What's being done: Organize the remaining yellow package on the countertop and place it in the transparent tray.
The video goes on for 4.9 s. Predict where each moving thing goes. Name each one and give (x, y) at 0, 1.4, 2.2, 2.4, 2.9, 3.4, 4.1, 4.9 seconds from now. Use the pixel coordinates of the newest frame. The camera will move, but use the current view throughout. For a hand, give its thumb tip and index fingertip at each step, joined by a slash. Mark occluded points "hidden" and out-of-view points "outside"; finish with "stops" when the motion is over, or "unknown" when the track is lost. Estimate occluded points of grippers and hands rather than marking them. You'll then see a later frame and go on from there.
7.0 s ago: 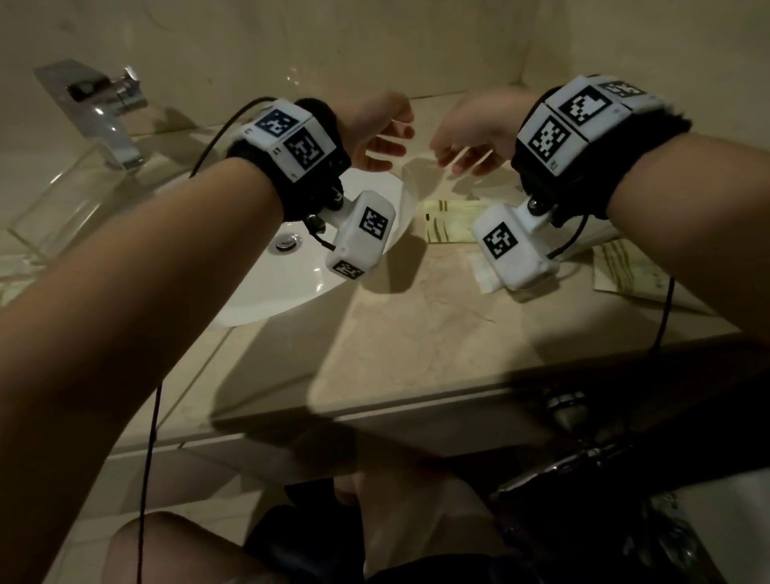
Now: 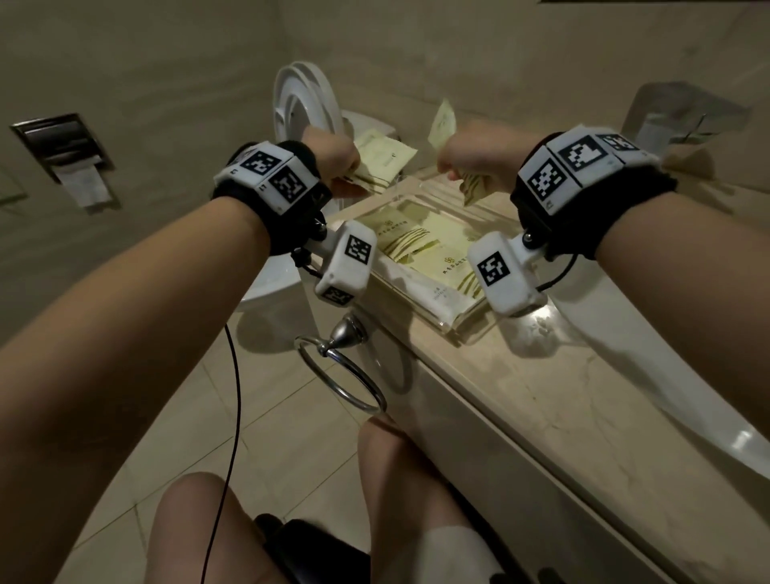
yellow striped sachet: (381, 160) (391, 152) (370, 128) (390, 123) (397, 182) (425, 179) (410, 145) (409, 206)
yellow striped sachet: (448, 135) (461, 169) (475, 136) (476, 152) (473, 190) (471, 190) (477, 178) (495, 192)
left hand: (356, 167)/(358, 164) (366, 161)/(358, 146) (334, 117)/(339, 114) (343, 122)/(348, 121) (368, 157)/(364, 165) (419, 199)/(402, 182) (381, 129)/(381, 126) (415, 182)/(423, 189)
right hand: (438, 166)/(451, 161) (496, 192)/(477, 179) (489, 130)/(486, 117) (504, 115)/(498, 131) (490, 193)/(494, 170) (485, 192)/(484, 169) (494, 176)/(485, 155) (514, 181)/(501, 168)

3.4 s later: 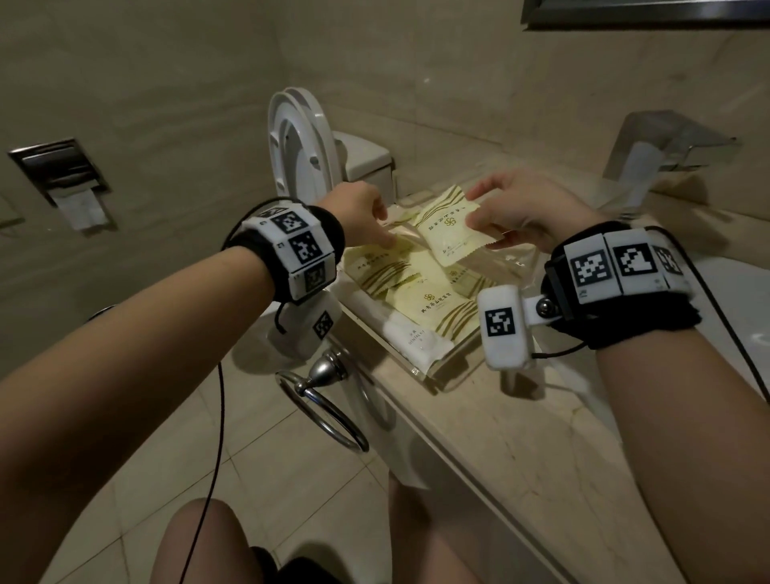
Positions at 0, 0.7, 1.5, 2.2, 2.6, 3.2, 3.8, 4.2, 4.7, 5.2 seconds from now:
yellow striped sachet: (395, 222) (375, 190) (377, 251) (378, 267) (378, 267) (378, 267) (378, 267) (378, 267) (400, 274) (400, 269)
yellow striped sachet: (451, 225) (457, 213) (475, 228) (461, 222) (455, 215) (445, 191) (428, 250) (445, 286) (452, 301) (441, 302)
left hand: (400, 232)/(384, 213) (358, 163)/(360, 159) (395, 216)/(405, 221) (408, 189)/(414, 214) (408, 219)/(411, 230) (437, 171)/(434, 206) (425, 216)/(432, 222) (420, 227)/(405, 231) (396, 293)/(393, 281) (380, 292)/(388, 282)
right hand: (466, 227)/(463, 205) (474, 211)/(465, 190) (494, 217)/(480, 205) (482, 215)/(465, 197) (481, 214)/(467, 192) (486, 184)/(489, 181) (453, 212)/(453, 221) (474, 271)/(477, 273) (482, 284)/(478, 286) (452, 306)/(446, 291)

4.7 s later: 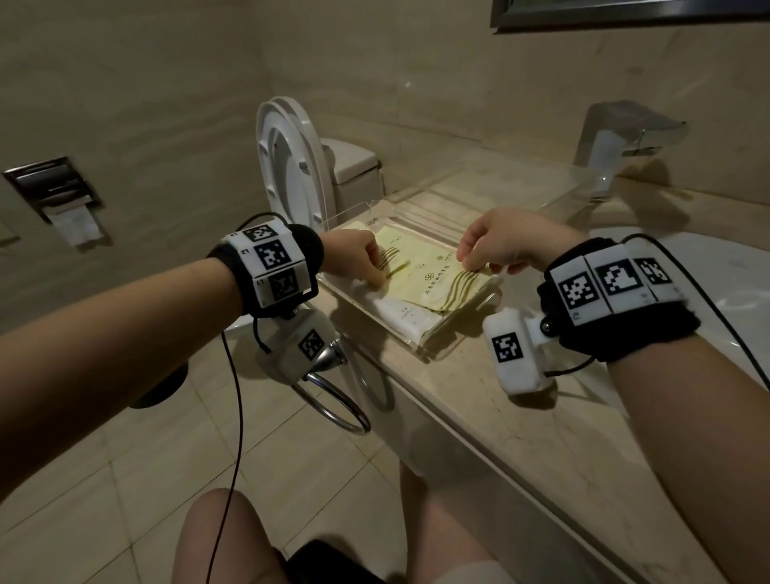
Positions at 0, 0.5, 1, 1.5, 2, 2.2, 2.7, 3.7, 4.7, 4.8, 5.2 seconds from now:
yellow striped sachet: (387, 252) (388, 249) (389, 244) (386, 246) (381, 246) (381, 251) (383, 244) (353, 239) stops
yellow striped sachet: (438, 281) (427, 282) (422, 281) (427, 280) (418, 285) (415, 287) (404, 284) (421, 287) (424, 279) stops
left hand: (387, 278)/(383, 267) (372, 278)/(379, 268) (391, 272)/(381, 274) (383, 274)/(375, 255) (378, 274)/(368, 250) (367, 256)/(375, 240) (374, 283)/(386, 241) (407, 295)/(411, 255) (416, 291)/(417, 252) stops
right hand: (464, 264)/(460, 264) (438, 285)/(432, 272) (435, 296)/(422, 256) (442, 281)/(414, 262) (431, 261)/(408, 255) (427, 266)/(403, 260) (405, 290)/(368, 280) (414, 310)/(402, 281) (429, 306)/(447, 277) (433, 298)/(458, 291) (446, 289)/(464, 300)

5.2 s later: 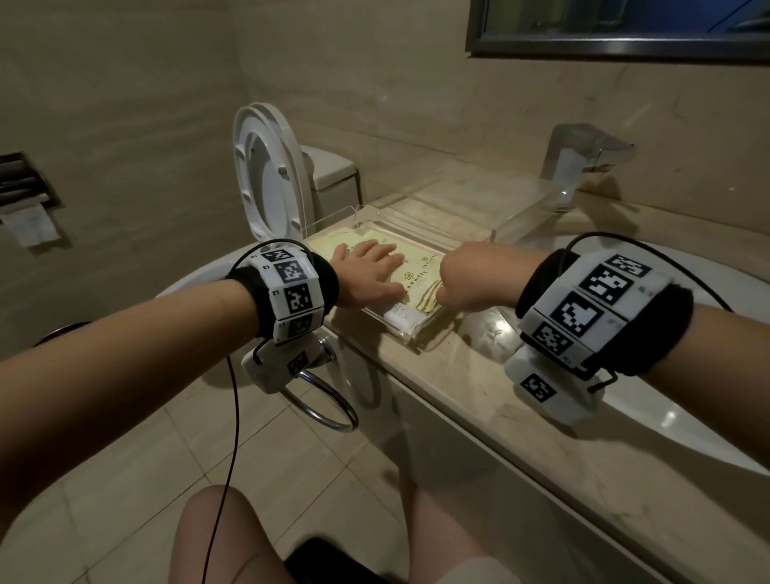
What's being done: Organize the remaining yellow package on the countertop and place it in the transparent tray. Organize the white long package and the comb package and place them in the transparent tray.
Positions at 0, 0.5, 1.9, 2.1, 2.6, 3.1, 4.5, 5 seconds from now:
left hand: (404, 288)/(403, 253) (401, 284)/(406, 252) (765, 238)/outside outside outside outside outside unknown
right hand: (434, 286)/(450, 296) (456, 307)/(441, 282) outside outside outside outside unknown

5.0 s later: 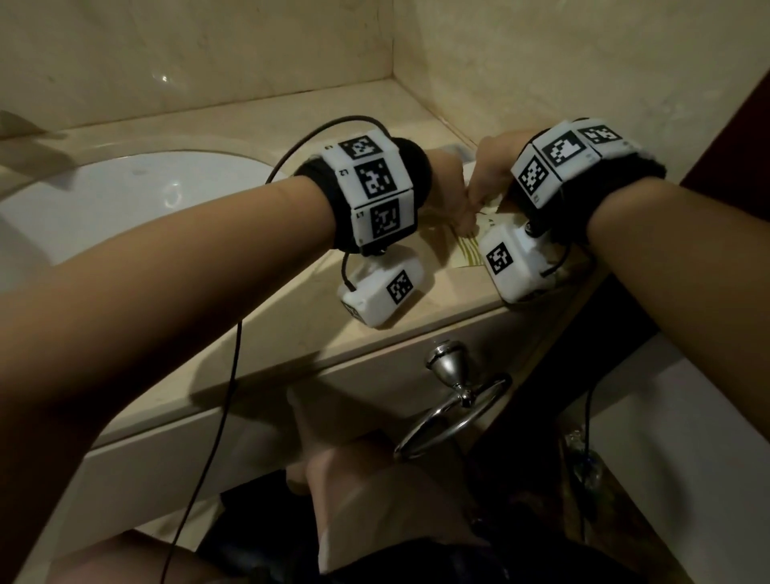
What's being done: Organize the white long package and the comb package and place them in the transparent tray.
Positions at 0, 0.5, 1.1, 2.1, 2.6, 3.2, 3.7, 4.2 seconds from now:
yellow striped sachet: (474, 230) (471, 226) (378, 133) (74, 71) outside outside outside outside
yellow striped sachet: hidden hidden (464, 133) (223, 101) (80, 121) outside outside outside

